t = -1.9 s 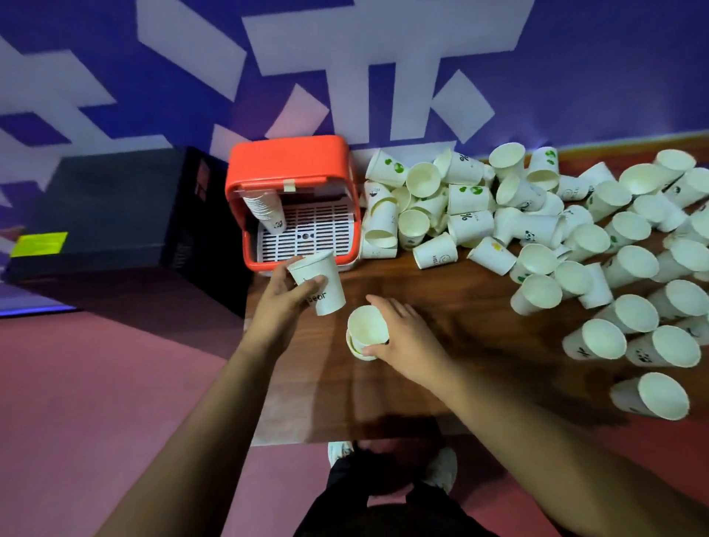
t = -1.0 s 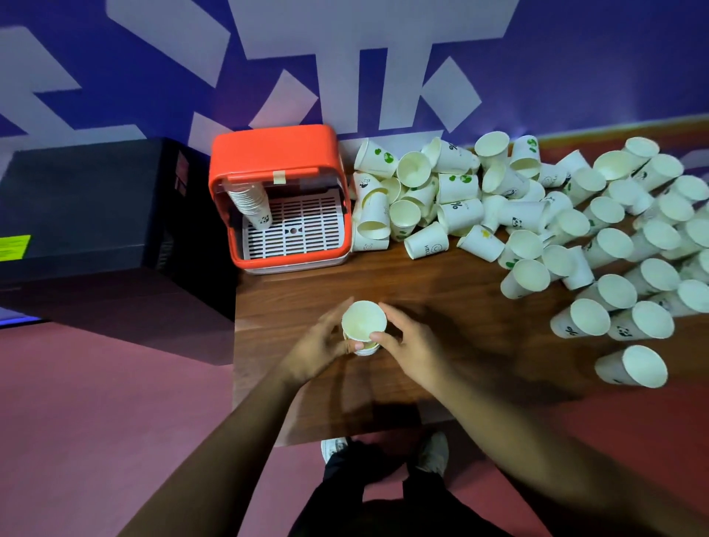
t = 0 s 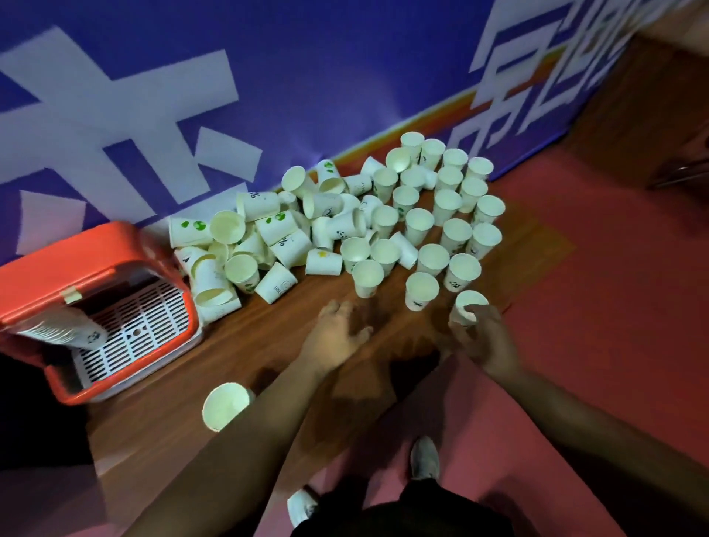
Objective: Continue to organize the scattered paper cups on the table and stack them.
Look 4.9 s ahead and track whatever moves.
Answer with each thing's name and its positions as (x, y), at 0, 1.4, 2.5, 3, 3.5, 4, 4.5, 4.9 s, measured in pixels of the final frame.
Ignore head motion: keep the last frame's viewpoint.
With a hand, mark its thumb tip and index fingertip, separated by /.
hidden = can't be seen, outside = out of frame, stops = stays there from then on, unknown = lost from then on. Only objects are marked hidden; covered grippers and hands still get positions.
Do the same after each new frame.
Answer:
white paper cup with dark print: (469, 309) (393, 292) (222, 396) (224, 417) hidden hidden hidden hidden
white paper cup with black print: (420, 291) (307, 313) hidden hidden hidden hidden hidden hidden
white HELLO paper cup: (276, 283) (276, 283) (276, 283) (276, 283) (276, 283) (290, 278) (294, 309) (232, 326)
white paper cup with black lettering: (367, 278) (367, 278) (367, 278) (367, 278) (367, 279) (375, 283) (365, 299) (316, 304)
left hand: (371, 327)/(356, 309) (326, 317)/(285, 293) (208, 416)/(197, 380) (217, 437)/(213, 403) (259, 313)/(250, 304) (302, 281)/(281, 267) (301, 299)/(283, 286) (230, 312)/(213, 295)
right hand: (449, 329)/(463, 319) (387, 312)/(395, 269) (221, 421)/(221, 360) (227, 450)/(224, 383) (351, 289)/(360, 271) (379, 286)/(379, 282) (372, 290)/(373, 285) (315, 296)/(319, 293)

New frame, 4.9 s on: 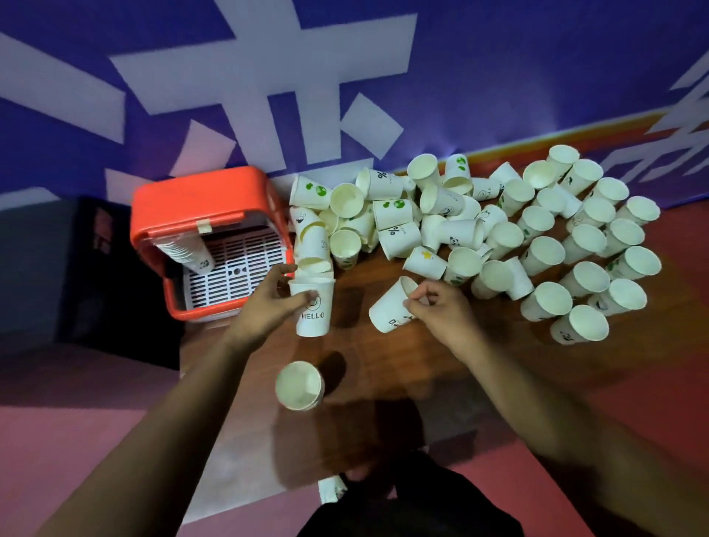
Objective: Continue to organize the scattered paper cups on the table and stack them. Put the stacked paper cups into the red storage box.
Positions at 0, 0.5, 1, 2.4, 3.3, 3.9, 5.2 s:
stack of white paper cups: (300, 385) (300, 385) (300, 385) (214, 272) (226, 247) (217, 244) (220, 247)
white HELLO paper cup: (312, 306) (286, 376) hidden hidden hidden hidden hidden
white paper cup with black lettering: (394, 306) (357, 333) (325, 346) hidden hidden hidden hidden
white paper cup with faint print: (314, 247) (314, 247) (314, 247) (314, 247) (314, 247) (314, 247) (360, 319)
white paper cup with green print: (345, 247) (345, 247) (345, 247) (345, 247) (345, 247) (345, 247) (368, 273)
left hand: (318, 294)/(305, 270) (284, 408)/(272, 363) (289, 426)/(277, 363) (203, 303)/(191, 272) (221, 264)/(209, 253) (214, 257)/(210, 258) (369, 331)/(349, 309)
right hand: (404, 304)/(410, 303) (343, 344)/(356, 335) (296, 371)/(318, 327) (217, 294)/(221, 251) (220, 262)/(232, 248) (226, 254)/(237, 252) (373, 281)/(375, 279)

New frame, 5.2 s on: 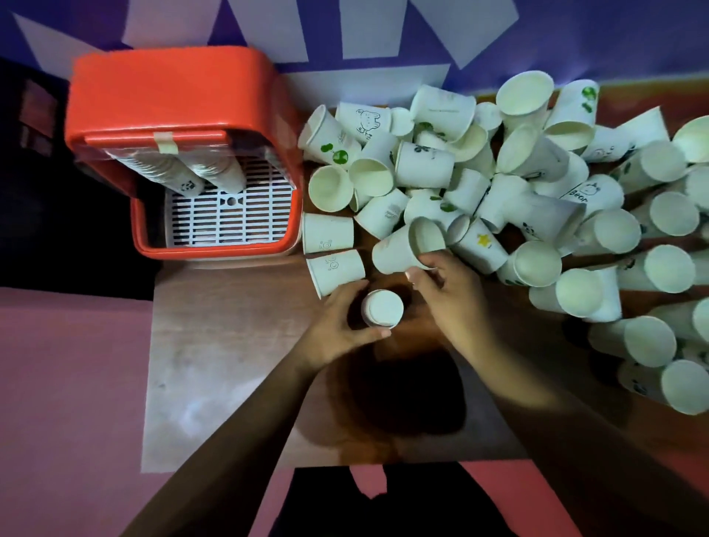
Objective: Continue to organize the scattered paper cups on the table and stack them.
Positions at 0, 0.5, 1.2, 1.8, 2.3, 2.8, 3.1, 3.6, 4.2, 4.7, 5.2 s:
white paper cup with faint print: (381, 309) (386, 317) (398, 341) (389, 363) (389, 363) (389, 363) (389, 363) (389, 363) (389, 363) (387, 360) (429, 390)
white paper cup with green print: (407, 247) (468, 302) (464, 334) (419, 360) (390, 365) hidden hidden hidden hidden hidden hidden
white paper cup with line drawing: (336, 272) (336, 272) (336, 272) (350, 302) (354, 307) (367, 352) (385, 357) hidden hidden hidden hidden
white paper cup with percent sign: hidden (428, 274) (428, 274) (428, 274) (428, 274) (428, 274) (422, 279) (414, 297) (390, 361) (380, 357) hidden
white paper cup with green hearts: (434, 211) (434, 211) (434, 211) (434, 211) (434, 211) (434, 211) (434, 211) (434, 211) (434, 211) (426, 250) (467, 315)
left hand: (389, 332)/(370, 288) (396, 329)/(376, 300) (399, 375)/(383, 328) (336, 333)/(326, 293) (339, 342)/(330, 303) (384, 402)/(373, 356) (401, 403)/(399, 347) (417, 332)/(384, 269) (408, 398)/(395, 330) (393, 387)/(390, 326) (416, 407)/(392, 354)
right hand: (411, 269)/(415, 264) (474, 324)/(481, 320) (457, 355)/(485, 307) (404, 399)/(445, 350) (365, 404)/(402, 342) (435, 303)/(455, 269) (433, 297)/(437, 282) (451, 309)/(460, 309) (427, 249)/(460, 230) (431, 266)/(454, 250) (473, 335)/(484, 325)

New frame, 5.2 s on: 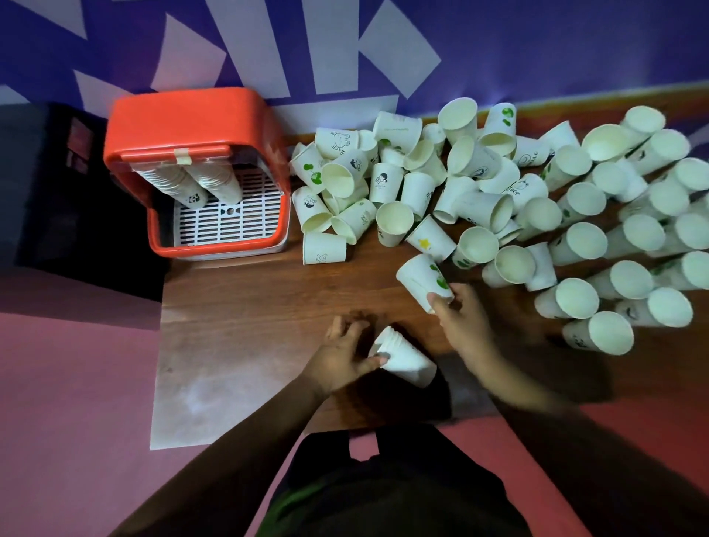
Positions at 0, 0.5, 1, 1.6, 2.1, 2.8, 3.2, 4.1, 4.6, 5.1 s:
white paper cup with faint print: (403, 358) (385, 337) (378, 315) stops
white paper cup with line drawing: (325, 248) (325, 248) (325, 248) (325, 248) (325, 248) (325, 248) (337, 250) (329, 288) (381, 314) hidden
white paper cup with green hearts: (425, 282) (413, 309) (413, 285) (380, 299) (377, 310) hidden hidden hidden hidden hidden
white paper cup with green print: (475, 248) (475, 248) (475, 248) (475, 248) (475, 248) (475, 248) (463, 258) (374, 315) hidden hidden
white paper cup with yellow star: (431, 239) (431, 239) (431, 239) (431, 239) (431, 239) (431, 239) (431, 239) (431, 239) (431, 239) (417, 266)
left hand: (387, 357)/(368, 324) (384, 332)/(379, 329) (386, 345)/(371, 288) (375, 308)/(370, 277) (368, 320)/(354, 285) (333, 264)/(330, 266) (325, 252)/(322, 257) (334, 299)/(318, 264) (386, 343)/(382, 292) (395, 256)/(381, 256)
right hand: (428, 294)/(440, 290) (417, 323)/(425, 321) (418, 306)/(426, 291) (396, 304)/(400, 270) (399, 312)/(404, 289) (469, 269)/(474, 263) (471, 260)/(475, 256) (370, 337)/(373, 290) (444, 282)/(456, 264) (450, 259)/(469, 248)

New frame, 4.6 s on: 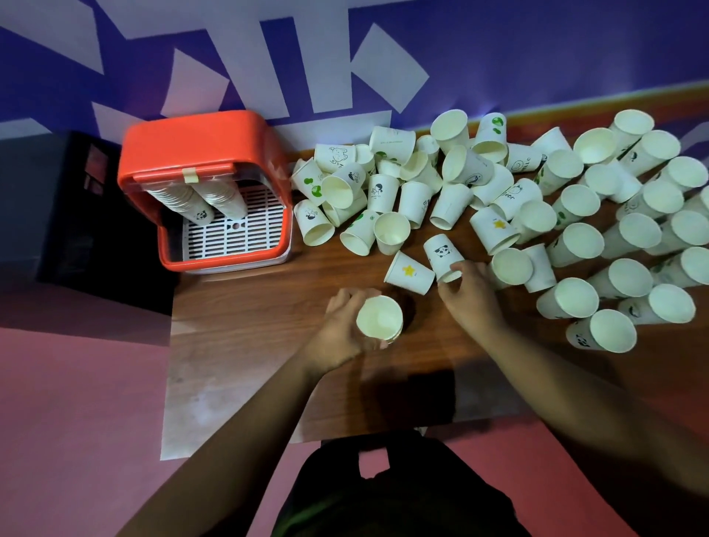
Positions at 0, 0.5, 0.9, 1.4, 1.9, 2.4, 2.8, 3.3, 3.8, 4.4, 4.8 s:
white paper cup with yellow star: (409, 273) (411, 273) (408, 283) (373, 269) (318, 274) (356, 288) (379, 317) (378, 305) hidden hidden hidden
white paper cup with panda face: (444, 258) (444, 256) (436, 260) (434, 263) (389, 310) (384, 322) hidden hidden hidden hidden hidden
white paper cup with panda print: (314, 223) (314, 223) (314, 223) (314, 223) (314, 223) (314, 223) (314, 223) (314, 223) (315, 220) (329, 244) (320, 241)
white paper cup: (391, 233) (391, 233) (391, 233) (391, 233) (391, 233) (391, 233) (391, 233) (391, 233) (392, 231) (403, 231) (384, 265)
left hand: (386, 346)/(381, 296) (392, 262)/(380, 263) (404, 263)/(403, 262) (368, 259)/(370, 256) (320, 271)/(300, 255) (360, 297)/(345, 261) (383, 344)/(385, 294) (374, 297)/(353, 259) (312, 239)/(321, 203) (329, 261)/(318, 228) (334, 244)/(315, 219)
right hand: (441, 285)/(452, 268) (446, 263)/(465, 253) (436, 271)/(452, 262) (434, 265)/(452, 245) (377, 332)/(389, 278) (387, 351)/(398, 286) (396, 350)/(400, 312) (418, 309)/(410, 285) (395, 250)/(395, 234) (411, 237)/(413, 233) (389, 286)/(394, 280)

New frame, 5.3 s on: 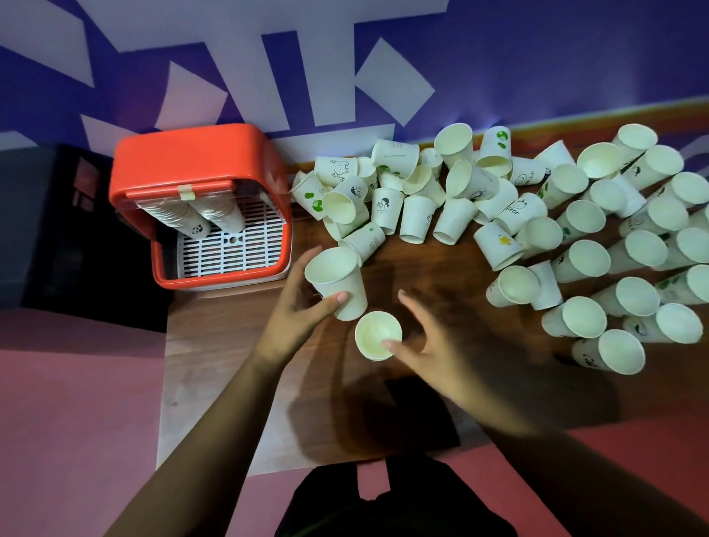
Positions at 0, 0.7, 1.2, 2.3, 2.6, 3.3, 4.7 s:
white paper cup with panda print: (338, 282) (379, 330) hidden hidden hidden hidden hidden
white paper cup with drawing and lettering: (513, 287) (513, 287) (511, 287) (401, 313) (378, 333) hidden hidden
white paper cup with green hearts: (363, 242) (363, 242) (363, 242) (343, 266) (328, 280) (373, 341) hidden
white paper cup: (345, 200) (345, 200) (345, 200) (345, 200) (345, 200) (345, 200) (311, 226)
left hand: (350, 300)/(326, 258) (377, 361)/(374, 301) (363, 266)/(332, 249) (330, 270)/(320, 263) (308, 280)/(302, 265) (382, 364)/(382, 313) (330, 247)/(306, 218)
right hand: (387, 342)/(399, 294) (392, 348)/(398, 317) (488, 306)/(505, 295) (410, 332)/(419, 330) (375, 359)/(376, 314) (385, 363)/(391, 328) (357, 238)/(364, 245)

